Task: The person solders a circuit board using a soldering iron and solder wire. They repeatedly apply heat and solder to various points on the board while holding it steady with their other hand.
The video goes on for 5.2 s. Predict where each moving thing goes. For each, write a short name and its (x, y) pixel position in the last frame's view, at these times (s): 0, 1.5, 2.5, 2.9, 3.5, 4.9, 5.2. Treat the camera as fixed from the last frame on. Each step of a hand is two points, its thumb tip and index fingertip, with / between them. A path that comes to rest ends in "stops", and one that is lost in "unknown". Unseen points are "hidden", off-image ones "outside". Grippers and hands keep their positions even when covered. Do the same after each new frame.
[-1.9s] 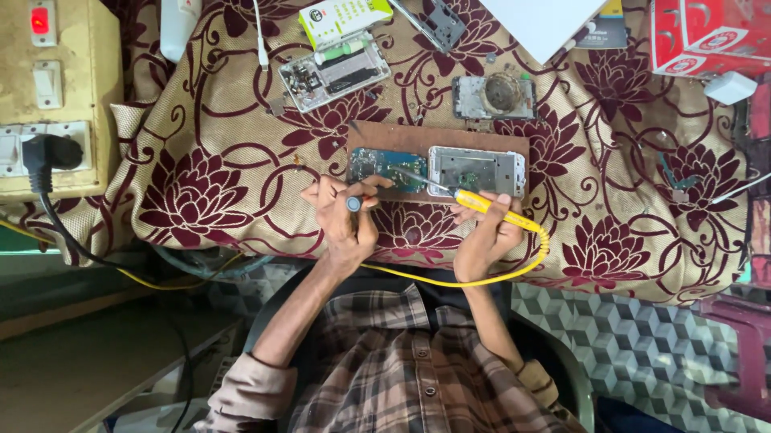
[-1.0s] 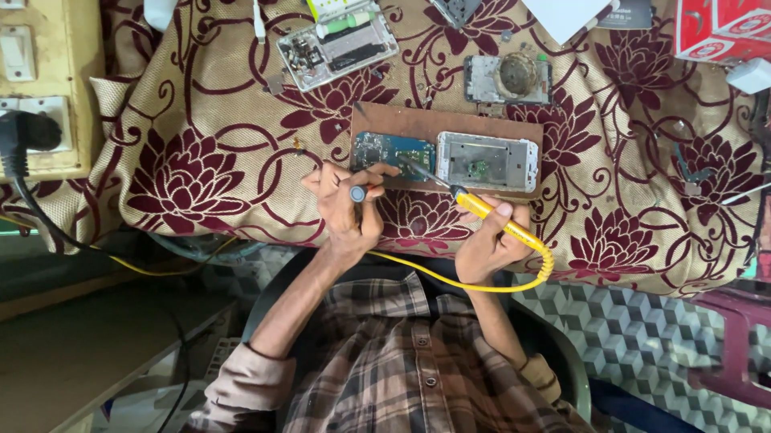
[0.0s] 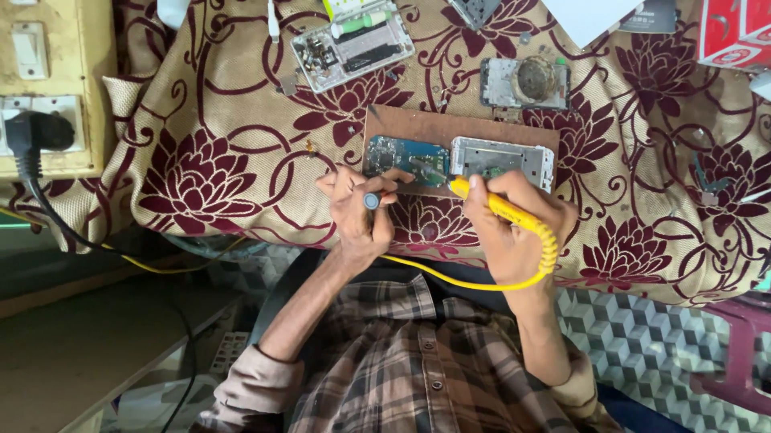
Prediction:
yellow soldering iron: (467, 191) (494, 220) (499, 203) (497, 203) (491, 203) (501, 190) (506, 163)
right hand: (473, 183)/(489, 207) (539, 225)/(508, 229) (534, 204)/(512, 200) (527, 202)/(511, 203) (521, 201)/(508, 206) (528, 183)/(512, 197) (535, 149)/(521, 173)

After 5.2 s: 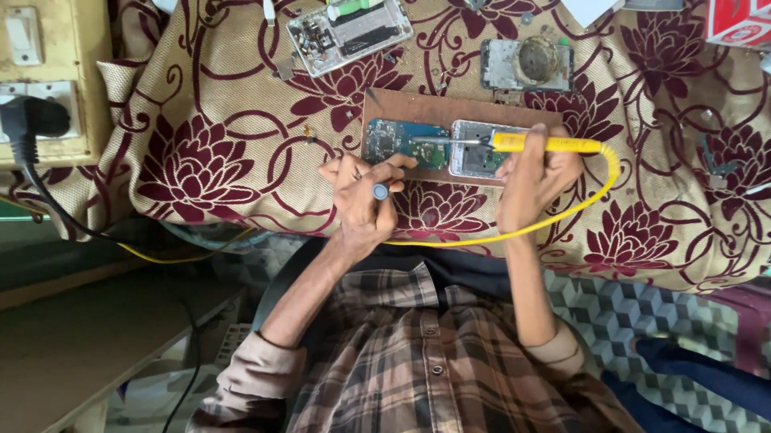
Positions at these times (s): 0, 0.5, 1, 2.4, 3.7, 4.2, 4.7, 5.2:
yellow soldering iron: (507, 142) (506, 117) (500, 117) (624, 221) (580, 227) (568, 226) stops
small screwdriver with grey cap: (379, 195) (375, 197) (370, 201) (453, 158) (461, 165) (469, 166) stops
left hand: (389, 175)/(394, 166) (382, 182)/(390, 173) (377, 185)/(390, 178) (455, 161)/(457, 158) (458, 168)/(473, 154) (460, 169)/(498, 153) (462, 167)/(457, 145) (465, 175)/(475, 168)
right hand: (537, 127)/(523, 152) (529, 98)/(521, 125) (518, 103)/(527, 128) (660, 233)/(632, 217) (611, 239)/(591, 216) (597, 238)/(581, 217) (589, 240)/(577, 223) (596, 235)/(579, 224)

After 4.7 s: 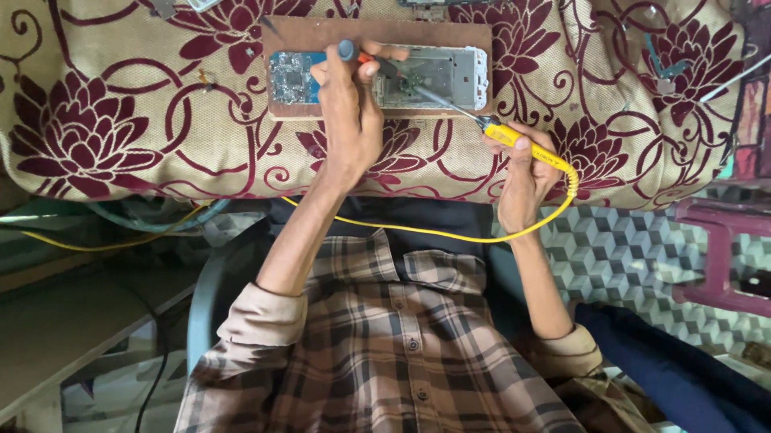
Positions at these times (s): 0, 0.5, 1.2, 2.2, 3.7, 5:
yellow soldering iron: (500, 133) (503, 131) (526, 118) (516, 132) (517, 112) (513, 108)
small screwdriver with grey cap: (359, 55) (375, 62) (363, 64) (358, 66) (381, 69) (383, 69)
left hand: (364, 66)/(337, 25) (376, 80)/(381, 66) (367, 72)/(376, 59) (357, 73)/(365, 64) (376, 81)/(393, 67) (382, 82)/(391, 72)
right hand: (523, 140)/(511, 126) (529, 134)/(513, 126) (567, 121)/(528, 132) (558, 138)/(520, 131) (560, 105)/(530, 103) (557, 100)/(527, 101)

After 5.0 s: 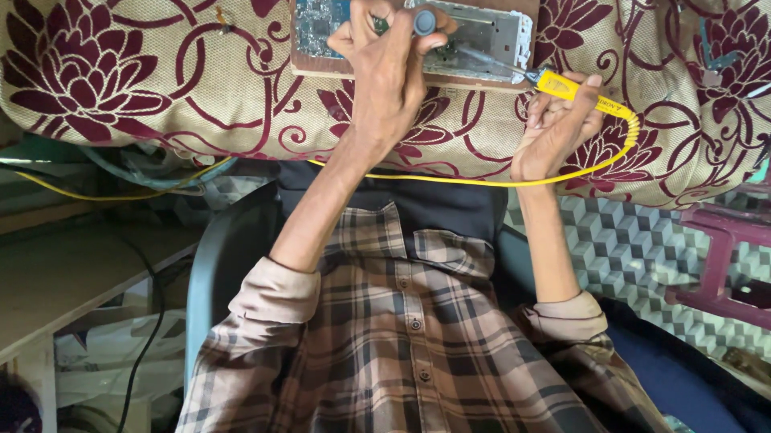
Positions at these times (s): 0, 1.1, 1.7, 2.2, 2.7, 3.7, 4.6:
small screwdriver with grey cap: (425, 24) (446, 47) (438, 42) (442, 43) (439, 39) (439, 40) (441, 50)
left hand: (421, 40)/(434, 28) (435, 47)/(450, 44) (422, 48)/(442, 23) (428, 45)/(444, 20) (428, 44)/(441, 6) (427, 44)/(445, 11) (430, 54)/(450, 38)
right hand: (606, 79)/(570, 77) (606, 75)/(570, 75) (612, 76)/(576, 76) (603, 72)/(571, 78) (608, 74)/(572, 73) (607, 73)/(571, 77) (591, 91)/(565, 92)

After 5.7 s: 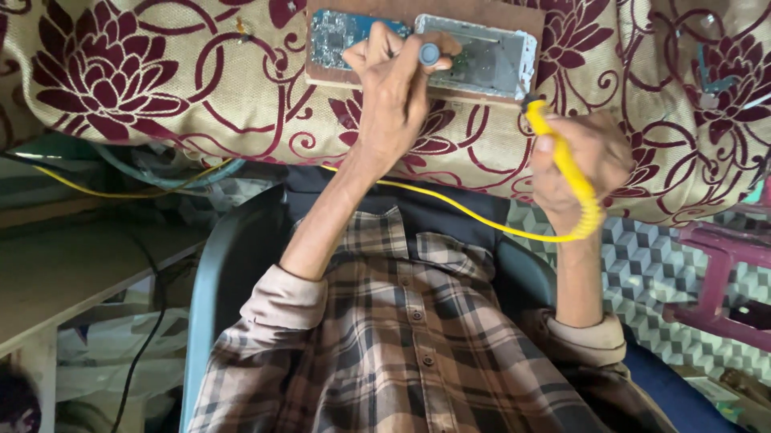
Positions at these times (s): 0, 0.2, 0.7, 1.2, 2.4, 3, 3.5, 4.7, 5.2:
yellow soldering iron: (542, 125) (612, 89) (604, 82) (573, 98) (560, 100) (551, 99) (555, 97) (536, 94) (534, 92)
small screwdriver with grey cap: (429, 55) (428, 51) (422, 66) (420, 82) (384, 59) (393, 65) (392, 61) (410, 71) (403, 63)
small green circuit board piece: hidden hidden hidden (470, 49) (448, 31) (446, 36) stops
left hand: (428, 57)/(449, 46) (425, 56)/(445, 49) (429, 59)/(451, 51) (424, 68)/(446, 63) (397, 56)/(416, 37) (404, 58)/(419, 49) (407, 53)/(417, 46) (415, 60)/(428, 50) (410, 57)/(420, 48)
right hand: (548, 135)/(566, 120) (629, 118)/(644, 90) (637, 97)/(620, 78) (606, 103)/(578, 91) (592, 101)/(567, 94) (585, 97)/(560, 93) (592, 93)/(559, 88) (564, 82)/(529, 104) (561, 78)/(533, 96)

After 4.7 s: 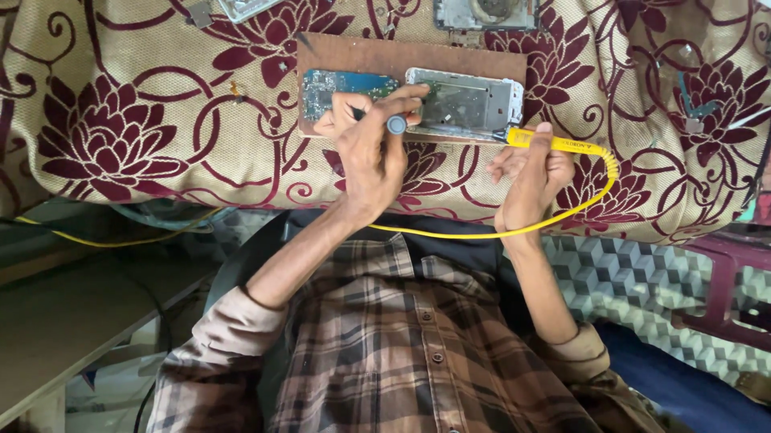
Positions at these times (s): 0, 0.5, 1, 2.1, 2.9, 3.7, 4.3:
yellow soldering iron: (520, 137) (519, 135) (535, 138) (523, 95) (520, 82) (522, 109) (519, 103)
right hand: (547, 126)/(515, 146) (544, 123)/(518, 139) (561, 128)/(535, 136) (555, 69)/(532, 92) (541, 54)/(530, 98) (544, 86)/(535, 116) (540, 80)/(536, 119)

